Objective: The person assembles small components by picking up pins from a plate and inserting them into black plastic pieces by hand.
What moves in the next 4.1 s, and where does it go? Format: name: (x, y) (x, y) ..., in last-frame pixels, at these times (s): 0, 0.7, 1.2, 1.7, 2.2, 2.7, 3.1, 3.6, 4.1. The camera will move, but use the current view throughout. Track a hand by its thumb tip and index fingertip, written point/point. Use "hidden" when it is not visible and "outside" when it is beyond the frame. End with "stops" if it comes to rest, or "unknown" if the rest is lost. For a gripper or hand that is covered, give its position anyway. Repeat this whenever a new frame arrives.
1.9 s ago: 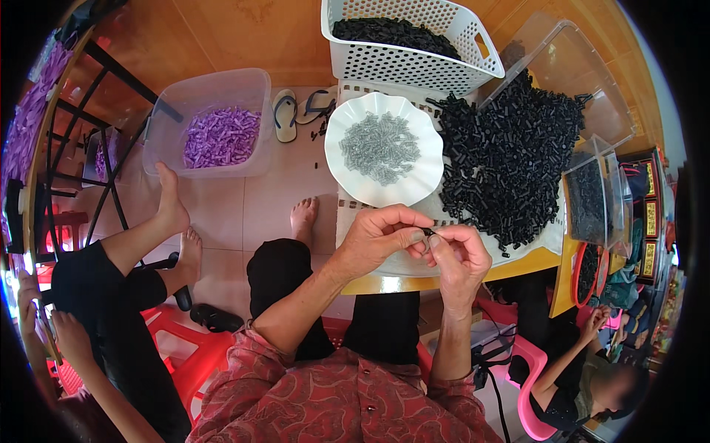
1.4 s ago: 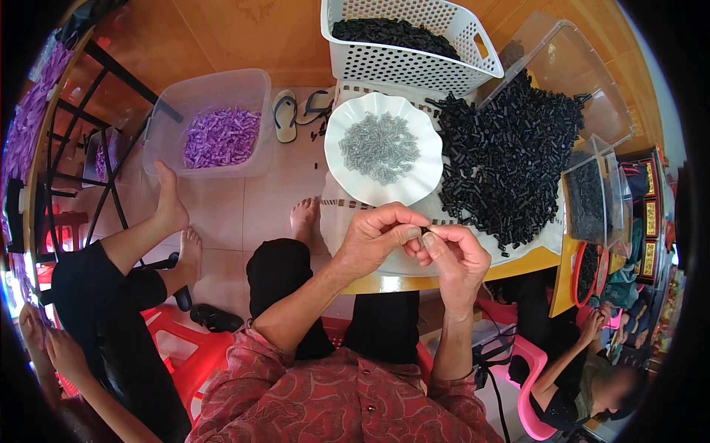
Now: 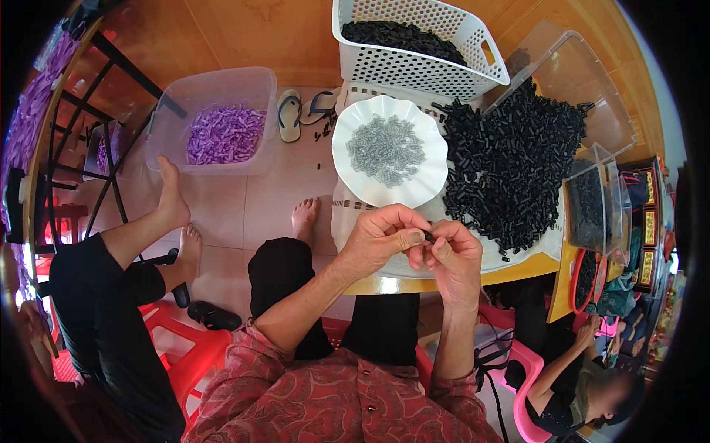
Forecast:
left hand: (418, 236)/(426, 228) (417, 235)/(425, 227) (425, 243)/(433, 234) (423, 245)/(430, 240) (425, 239)/(433, 228) (416, 224)/(427, 213) (415, 224)/(426, 214) (415, 222)/(426, 204) (416, 223)/(423, 196)
right hand: (439, 238)/(436, 235) (439, 234)/(435, 235) (446, 238)/(443, 238) (440, 236)/(439, 247) (444, 235)/(439, 229) (435, 237)/(434, 232) (435, 236)/(432, 234) (434, 231)/(443, 211) (431, 232)/(430, 207)

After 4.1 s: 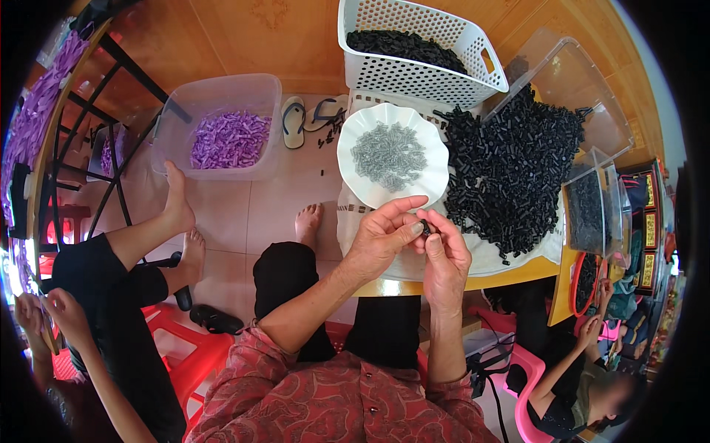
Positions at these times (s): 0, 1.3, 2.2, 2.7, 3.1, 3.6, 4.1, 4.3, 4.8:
left hand: (418, 226)/(425, 201) (432, 250)/(433, 217) (417, 224)/(426, 205) (416, 223)/(424, 214) (416, 223)/(429, 216) (415, 220)/(425, 217) (416, 222)/(421, 204) (418, 222)/(425, 202) (427, 257)/(436, 219)
right hand: (433, 235)/(432, 211) (435, 238)/(440, 215) (428, 237)/(435, 219) (419, 242)/(428, 236) (424, 241)/(432, 238) (421, 240)/(436, 229) (414, 240)/(433, 210) (415, 243)/(431, 216) (426, 247)/(444, 226)

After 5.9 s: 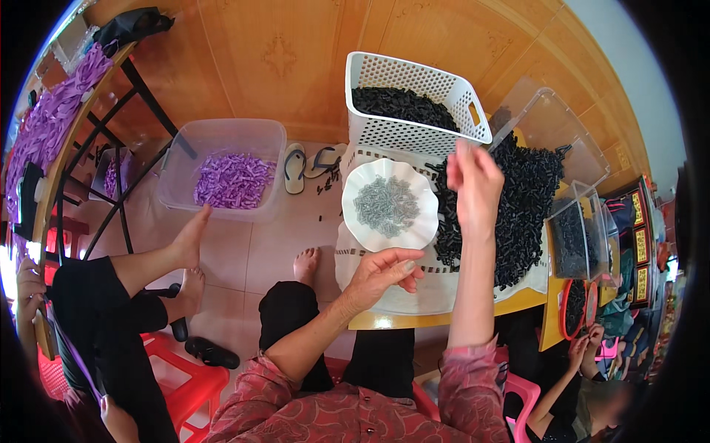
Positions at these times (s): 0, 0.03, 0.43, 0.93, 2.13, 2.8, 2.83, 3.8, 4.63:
small black plastic shell: hidden hidden hidden hidden (439, 261) (424, 273) (423, 272) hidden (383, 236)
left hand: (406, 264)/(419, 253) (409, 265)/(421, 255) (423, 293)/(430, 282) (419, 284)/(423, 281) (419, 285)/(423, 278) (416, 280)/(424, 267) (415, 278)/(422, 266) unknown
right hand: (457, 155)/(450, 158) (461, 139)/(453, 141) (448, 188)/(445, 181) (456, 273)/(458, 269) (443, 270)/(447, 260) (426, 275)/(424, 272) (426, 274)/(423, 271) (418, 257)/(405, 234) (401, 258)/(402, 250)

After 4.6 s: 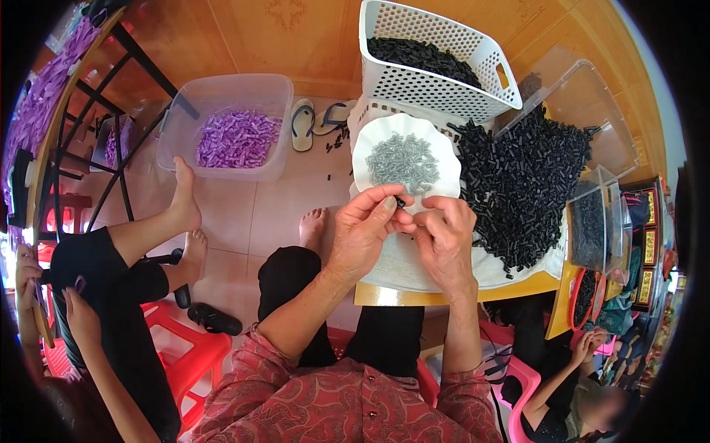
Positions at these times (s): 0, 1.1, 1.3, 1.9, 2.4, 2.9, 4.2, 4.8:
small black plastic shell: (399, 202) (421, 223) (424, 225) (403, 207) (427, 233) (435, 244) (432, 237) (432, 236)
left hand: (387, 201)/(399, 187) (409, 220)/(424, 207) (414, 223)/(427, 212) (389, 203)/(405, 192) (415, 232)/(430, 219) (428, 245)/(441, 235) (422, 236)/(435, 226) (421, 235)/(432, 221)
right hand: (418, 228)/(420, 219) (431, 233)/(432, 228) (433, 233)/(435, 228) (464, 230)/(464, 227) (472, 248)/(475, 243) (456, 248)/(461, 243) (447, 254)/(453, 246) (442, 249)/(446, 243)

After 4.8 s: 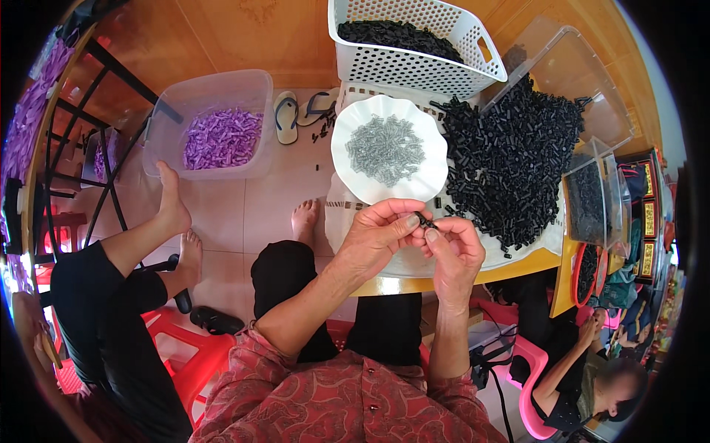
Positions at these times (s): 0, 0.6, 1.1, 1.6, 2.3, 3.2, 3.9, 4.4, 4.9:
small black plastic shell: (422, 219) (422, 219) (424, 221) (423, 221) (418, 221) (417, 222) (428, 227) (429, 221) (430, 183)
small black plastic insert: (432, 225) (430, 226) (429, 226) (427, 226) (420, 228) (418, 228) (427, 232) (426, 226) (429, 185)
left hand: (410, 219)/(421, 203) (410, 221)/(423, 204) (410, 221)/(423, 206) (412, 221)/(422, 210) (408, 218)/(421, 207) (415, 219)/(424, 197) (424, 246)/(431, 208) (426, 240)/(434, 201) (403, 206)/(419, 196)
right hand: (433, 233)/(437, 225) (430, 234)/(435, 228) (431, 233)/(437, 228) (428, 233)/(434, 230) (418, 235)/(429, 229) (410, 237)/(424, 212) (420, 241)/(434, 222) (420, 234)/(437, 210) (434, 193)/(434, 177)

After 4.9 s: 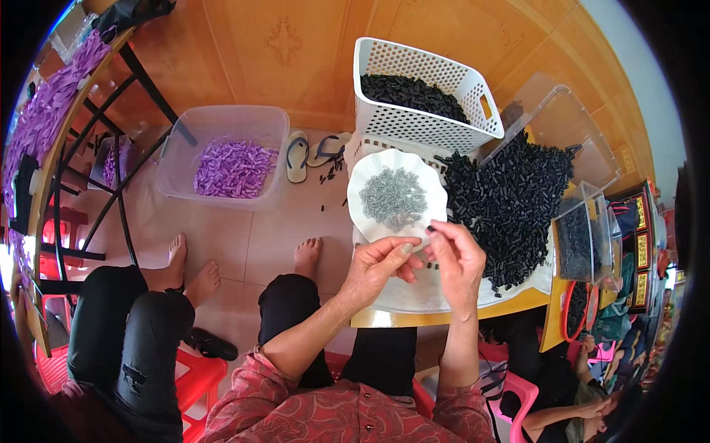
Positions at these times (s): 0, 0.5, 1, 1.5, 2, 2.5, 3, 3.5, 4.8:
small black plastic piece: hidden hidden hidden hidden hidden hidden (445, 260) (445, 260) (411, 249)
small metal spring pin: hidden hidden hidden hidden (423, 228) (425, 264) (431, 282) (427, 277) hidden
left hand: (406, 248)/(420, 241) (423, 269)/(431, 262) (415, 264)/(420, 262) (417, 264)/(421, 263) (416, 264)/(421, 261) (419, 266)/(427, 253) (427, 286)/(436, 278) (423, 281)/(423, 277) (406, 255)/(414, 242)
right hand: (433, 238)/(434, 224) (473, 104)/(479, 96) (421, 228)/(418, 222) (428, 234)/(424, 227) (431, 230)/(432, 226) (433, 260)/(435, 261) (435, 284)/(432, 283) (454, 270)/(457, 262) (449, 271)/(451, 262)

